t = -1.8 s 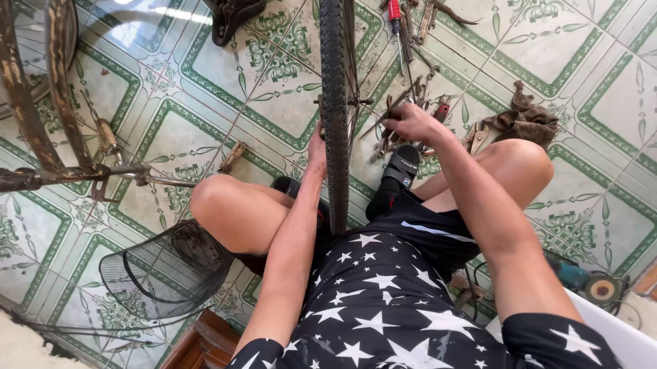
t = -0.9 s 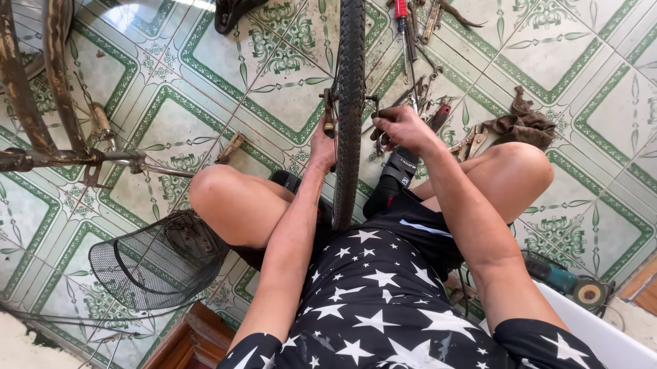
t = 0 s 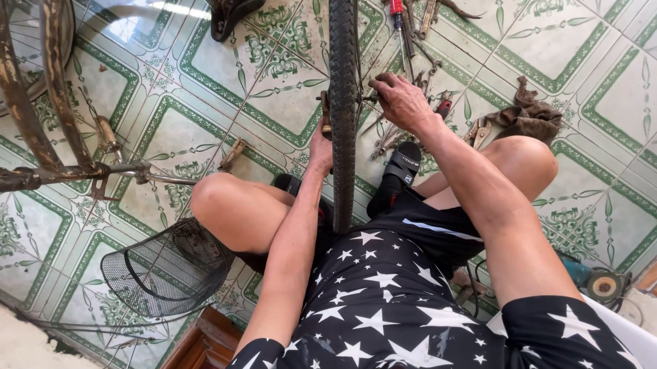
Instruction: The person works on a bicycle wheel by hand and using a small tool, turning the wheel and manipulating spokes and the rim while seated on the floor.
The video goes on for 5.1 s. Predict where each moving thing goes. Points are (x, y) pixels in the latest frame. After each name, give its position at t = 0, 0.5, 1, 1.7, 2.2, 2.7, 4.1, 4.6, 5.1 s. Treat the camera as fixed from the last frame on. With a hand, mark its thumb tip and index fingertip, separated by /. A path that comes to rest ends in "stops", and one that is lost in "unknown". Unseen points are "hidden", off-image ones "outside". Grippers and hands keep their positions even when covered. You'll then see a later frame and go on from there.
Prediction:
small metal wrench: (376, 92) (386, 113) (381, 94) (379, 85) (383, 113) (377, 112) (383, 92) (380, 87) (393, 104)
left hand: (348, 131)/(333, 116) (345, 129)/(329, 113) (343, 126)/(328, 110) (334, 125)/(327, 110) (345, 130)/(329, 116) (337, 133)/(333, 117) (349, 127)/(336, 108) (345, 129)/(331, 113) (351, 131)/(331, 114)
right hand: (377, 96)/(372, 82) (383, 125)/(385, 128) (382, 97)/(380, 88) (382, 83)/(373, 72) (379, 124)/(379, 132) (380, 109)/(372, 118) (382, 99)/(379, 89) (379, 89)/(373, 72) (390, 114)/(390, 114)

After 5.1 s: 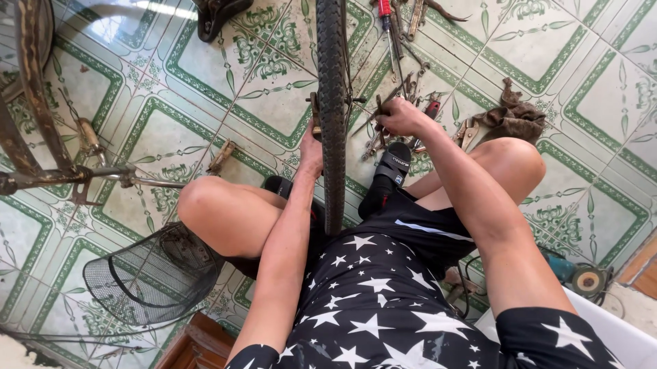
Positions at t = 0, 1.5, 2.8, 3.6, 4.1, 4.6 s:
bicycle wheel with black tire: (333, 103) (338, 101) (335, 102) (347, 104) (343, 105) (338, 104)
small metal wrench: (380, 107) (363, 102) (376, 97) (367, 111) (365, 111) (367, 96)
right hand: (377, 116)/(377, 117) (361, 109)/(361, 102) (375, 103)/(374, 98) (367, 114)/(368, 126) (362, 121)/(362, 120) (367, 103)/(365, 89)

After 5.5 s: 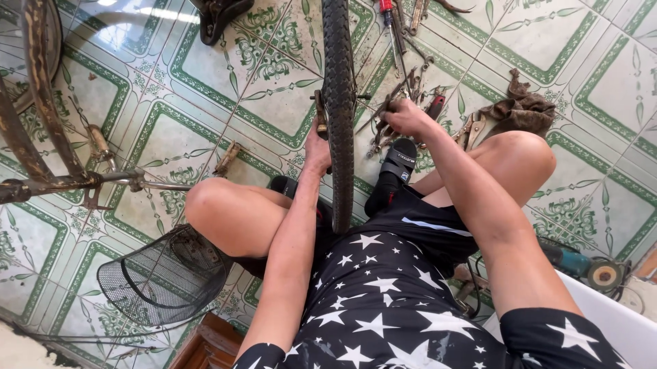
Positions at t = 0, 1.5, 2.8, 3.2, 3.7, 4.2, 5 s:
small metal wrench: (388, 106) (369, 102) (380, 114) (372, 113) (371, 113) (368, 104) (380, 79)
right hand: (383, 114)/(386, 115) (364, 111)/(363, 104) (378, 123)/(376, 130) (372, 120)/(372, 124) (367, 118)/(367, 123) (369, 111)/(369, 108) (378, 84)/(374, 72)

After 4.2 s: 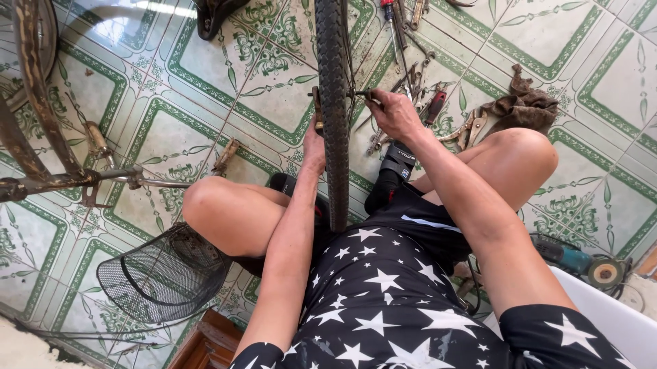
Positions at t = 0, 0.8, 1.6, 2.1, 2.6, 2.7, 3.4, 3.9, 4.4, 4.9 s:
bicycle wheel with black tire: (334, 98) (328, 95) (341, 98) (341, 98) (330, 96) (329, 98) (320, 97) (341, 102) (350, 101) (347, 99)
small metal wrench: (369, 96) (381, 71) (374, 104) (372, 103) (371, 87) (371, 84) (389, 70) (386, 108) (375, 107) (374, 101)
left hand: (339, 126)/(321, 110) (331, 126)/(325, 111) (339, 127)/(328, 114) (341, 125)/(326, 112) (333, 125)/(321, 109) (331, 125)/(325, 108) (317, 123)/(324, 128) (339, 122)/(326, 114) (336, 134)/(331, 118) (334, 133)/(329, 116)
right hand: (370, 104)/(370, 100) (379, 76)/(374, 64) (373, 110)/(372, 122) (368, 112)/(367, 120) (370, 86)/(366, 72) (371, 87)/(367, 71) (386, 78)/(382, 73) (383, 116)/(379, 127) (374, 111)/(370, 123) (373, 113)/(373, 109)

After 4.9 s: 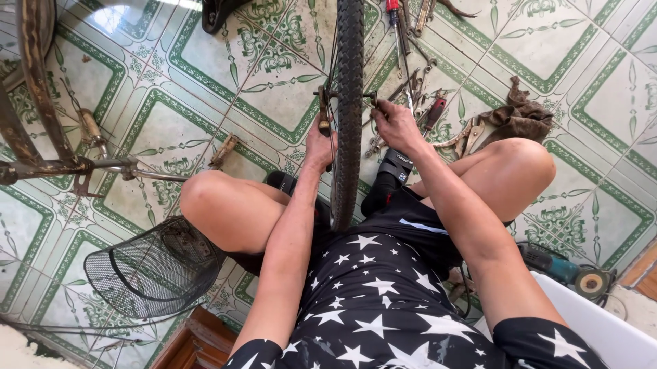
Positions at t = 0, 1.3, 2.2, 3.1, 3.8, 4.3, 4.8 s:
bicycle wheel with black tire: (348, 98) (340, 97) (356, 107) (374, 91) (350, 99) stops
small metal wrench: (375, 101) (392, 109) (377, 118) hidden (390, 95) (374, 109) (371, 107)
adjustable wrench with brass-colored knob: (323, 112) (321, 109) (323, 117) (337, 110) (318, 114) stops
right hand: (374, 113)/(373, 110) (392, 121)/(391, 113) (374, 116)/(371, 121) (392, 94)/(384, 81) (385, 102)/(388, 103) (373, 115)/(369, 122) (370, 108)/(368, 117)

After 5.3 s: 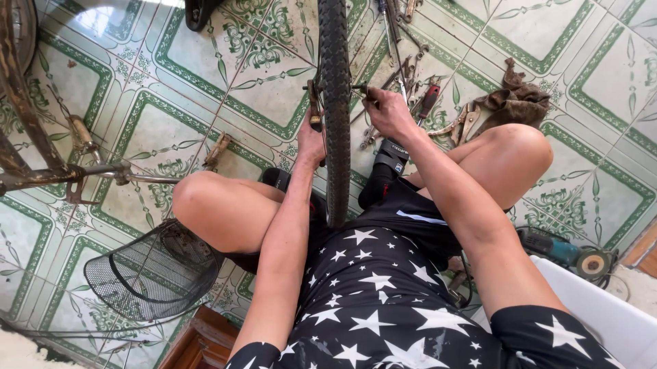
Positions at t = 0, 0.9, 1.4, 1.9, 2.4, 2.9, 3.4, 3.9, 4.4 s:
bicycle wheel with black tire: (335, 92) (340, 96) (349, 94) (349, 97) (344, 94) (334, 94) (336, 95) (347, 94) (354, 96)
small metal wrench: (366, 92) (392, 78) (378, 100) (371, 101) (369, 94) (366, 80) (388, 82) (381, 101) (375, 100)
right hand: (366, 103)/(365, 94) (387, 90)/(390, 81) (379, 111)/(377, 119) (371, 106)/(370, 114) (366, 105)/(367, 101) (370, 81)/(360, 64) (381, 90)/(384, 91) (378, 115)/(376, 124) (374, 110)/(371, 120)

